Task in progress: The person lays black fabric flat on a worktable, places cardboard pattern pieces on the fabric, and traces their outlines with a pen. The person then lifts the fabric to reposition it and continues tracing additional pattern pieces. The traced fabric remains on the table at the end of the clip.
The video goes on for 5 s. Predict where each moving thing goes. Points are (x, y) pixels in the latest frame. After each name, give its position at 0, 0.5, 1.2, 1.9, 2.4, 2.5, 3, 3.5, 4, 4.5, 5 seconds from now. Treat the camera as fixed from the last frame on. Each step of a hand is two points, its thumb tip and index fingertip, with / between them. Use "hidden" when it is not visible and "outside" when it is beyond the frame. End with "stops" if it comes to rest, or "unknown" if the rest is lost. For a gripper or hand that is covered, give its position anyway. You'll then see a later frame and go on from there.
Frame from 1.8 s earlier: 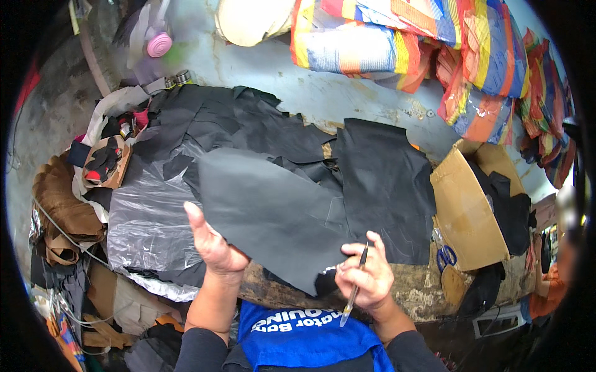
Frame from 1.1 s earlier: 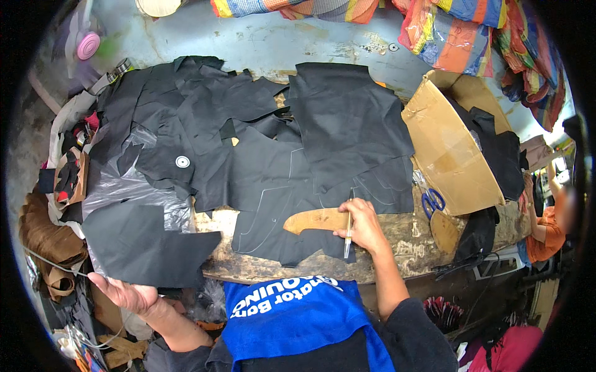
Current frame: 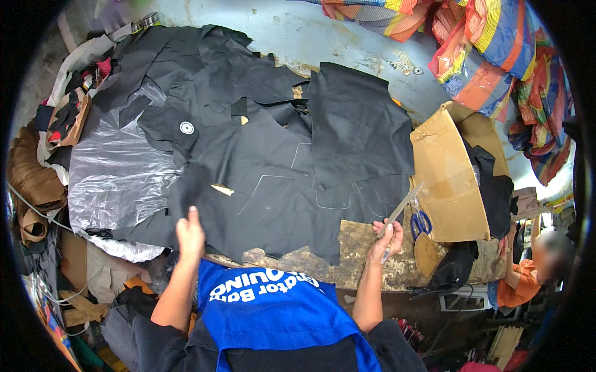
marking pen: (387, 247) (387, 248) (350, 239) (392, 225) (303, 208) (298, 202) (282, 205) (275, 191) (360, 225) (314, 247) (287, 221)
smaller black fabric piece with narrow tail: (210, 200) (215, 195) (273, 217) (264, 225) stops
curved cardboard pattern: (400, 206) (401, 207) (349, 180) (289, 211) stops
left hand: (189, 203)/(195, 223) (196, 224)/(187, 186) (276, 238)/(274, 208) (304, 260)/(305, 232) (310, 269)/(306, 237) (309, 267)/(306, 236) (308, 268)/(306, 237) (306, 269)/(309, 234) (303, 268)/(308, 232) (294, 248)/(306, 227) (272, 185)/(277, 180)
right hand: (390, 224)/(391, 220) (390, 223)/(392, 220) (338, 212)/(345, 197) (378, 208)/(375, 199) (278, 214)/(278, 213) (272, 211)/(273, 212) (263, 216)/(265, 212) (260, 199)/(263, 197) (335, 217)/(337, 219) (309, 240)/(312, 236) (264, 220)/(266, 216)

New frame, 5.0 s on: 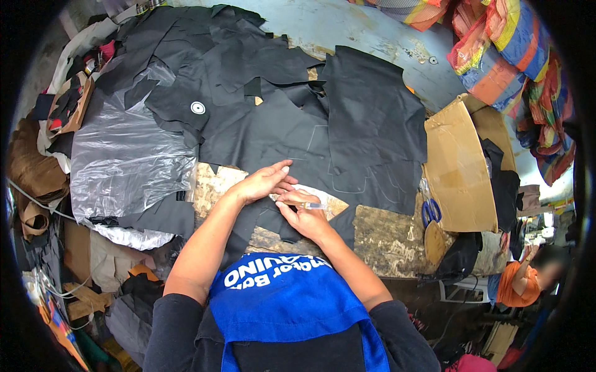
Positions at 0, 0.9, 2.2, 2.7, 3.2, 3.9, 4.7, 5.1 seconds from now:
marking pen: (302, 205) (345, 220) (297, 239) (370, 237) (394, 221) (342, 178) (392, 207) (401, 201)
smaller black fabric piece with narrow tail: (275, 216) (275, 216) (275, 216) (275, 216) (275, 216) (275, 216) (275, 216) (300, 198)
large black fabric with traced outlines: (312, 156) (312, 156) (312, 156) (312, 156) (312, 156) (313, 147) (299, 140) (299, 140)
curved cardboard pattern: (312, 198) (312, 198) (287, 225) (378, 204) (381, 196) (384, 186) stops
left hand: (287, 168)/(290, 162) (291, 176)/(291, 161) (276, 228)/(274, 207) unknown
right hand: (279, 203)/(280, 199) (325, 220)/(327, 219) (289, 235)/(298, 214) (371, 228)/(394, 215) (401, 212)/(411, 212) (346, 165)/(349, 163) (392, 197)/(402, 191) (403, 200)/(414, 193)

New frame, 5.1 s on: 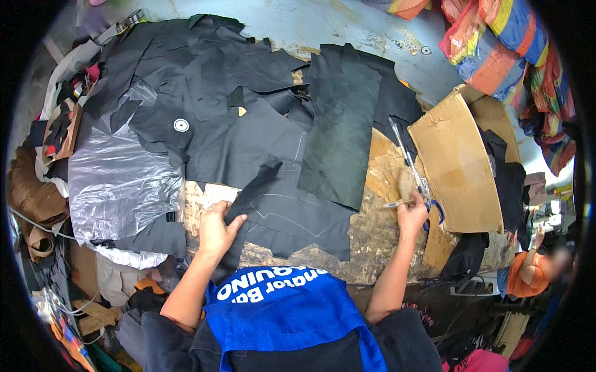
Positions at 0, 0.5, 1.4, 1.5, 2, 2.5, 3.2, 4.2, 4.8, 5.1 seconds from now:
marking pen: (400, 203) (333, 229) (382, 229) (383, 229) (378, 227) (377, 227) (380, 251) (386, 214) (414, 199) (394, 203)
smaller black fabric piece with narrow tail: (284, 216) (269, 212) (214, 135) (220, 133) (272, 192) (245, 166) (217, 102) stops
large black fabric with traced outlines: (284, 151) (284, 151) (284, 151) (284, 151) (284, 151) (284, 151) (284, 151) (279, 148) (299, 162) (295, 160)
wide brown and white cardboard pattern: (406, 182) (299, 188) (381, 192) (382, 192) (379, 189) (379, 190) (338, 244) stops
narrow slotted cardboard pattern: hidden hidden hidden hidden hidden hidden hidden (394, 188) (419, 178) (417, 180)
left hand: (243, 219)/(229, 208) (221, 202)/(216, 198) (137, 133)/(159, 120) (141, 138)/(159, 127) (249, 213)/(233, 202) (204, 135)/(205, 114) (300, 219)/(306, 183) (243, 148)/(241, 140) (350, 129)/(351, 121) (377, 158)/(384, 141)
right hand: (403, 202)/(414, 194) (317, 195)/(316, 193) (383, 202)/(383, 203) (383, 202)/(384, 203) (379, 200)/(380, 202) (377, 201)/(378, 201) (371, 228)/(381, 220) (383, 209)/(400, 202) (413, 193)/(425, 195) (395, 198)/(410, 199)

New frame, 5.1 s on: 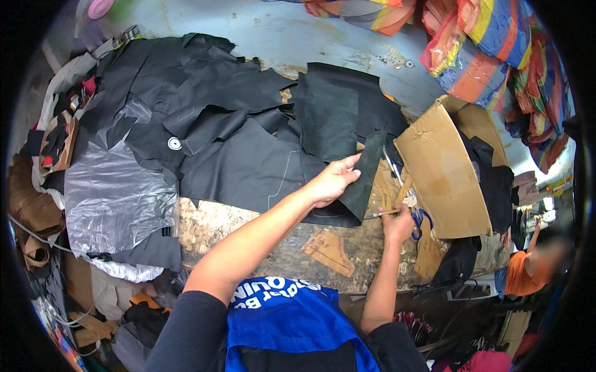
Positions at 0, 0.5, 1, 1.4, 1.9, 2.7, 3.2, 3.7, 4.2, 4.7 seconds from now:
marking pen: (383, 214) (409, 239) (420, 211) (402, 218) (401, 218) (285, 265) (344, 235) (265, 233) (229, 239) (260, 215)
large black fabric with traced outlines: (284, 177) (290, 183) (297, 188) (300, 212) (291, 215) (281, 214) stops
narrow slotted cardboard pattern: (404, 191) (394, 198) (417, 164) (399, 190) (401, 190) (236, 250) (231, 248) (225, 248) stops
left hand: (362, 171)/(369, 155) (253, 166)/(232, 140) (228, 177)/(219, 170) (232, 235)/(227, 198) (219, 242)/(224, 225) (216, 259)/(214, 244) (270, 279)/(252, 248) (274, 280)/(260, 249) (276, 284)/(262, 252) (277, 282)/(260, 245)
right hand: (383, 209)/(399, 210) (394, 210)/(396, 208) (423, 184)/(423, 180) (408, 203)/(409, 197) (409, 202)/(411, 198) (266, 260)/(266, 248) (324, 222)/(321, 213) (238, 244)/(238, 241) (215, 253)/(218, 250) (239, 230)/(242, 228)

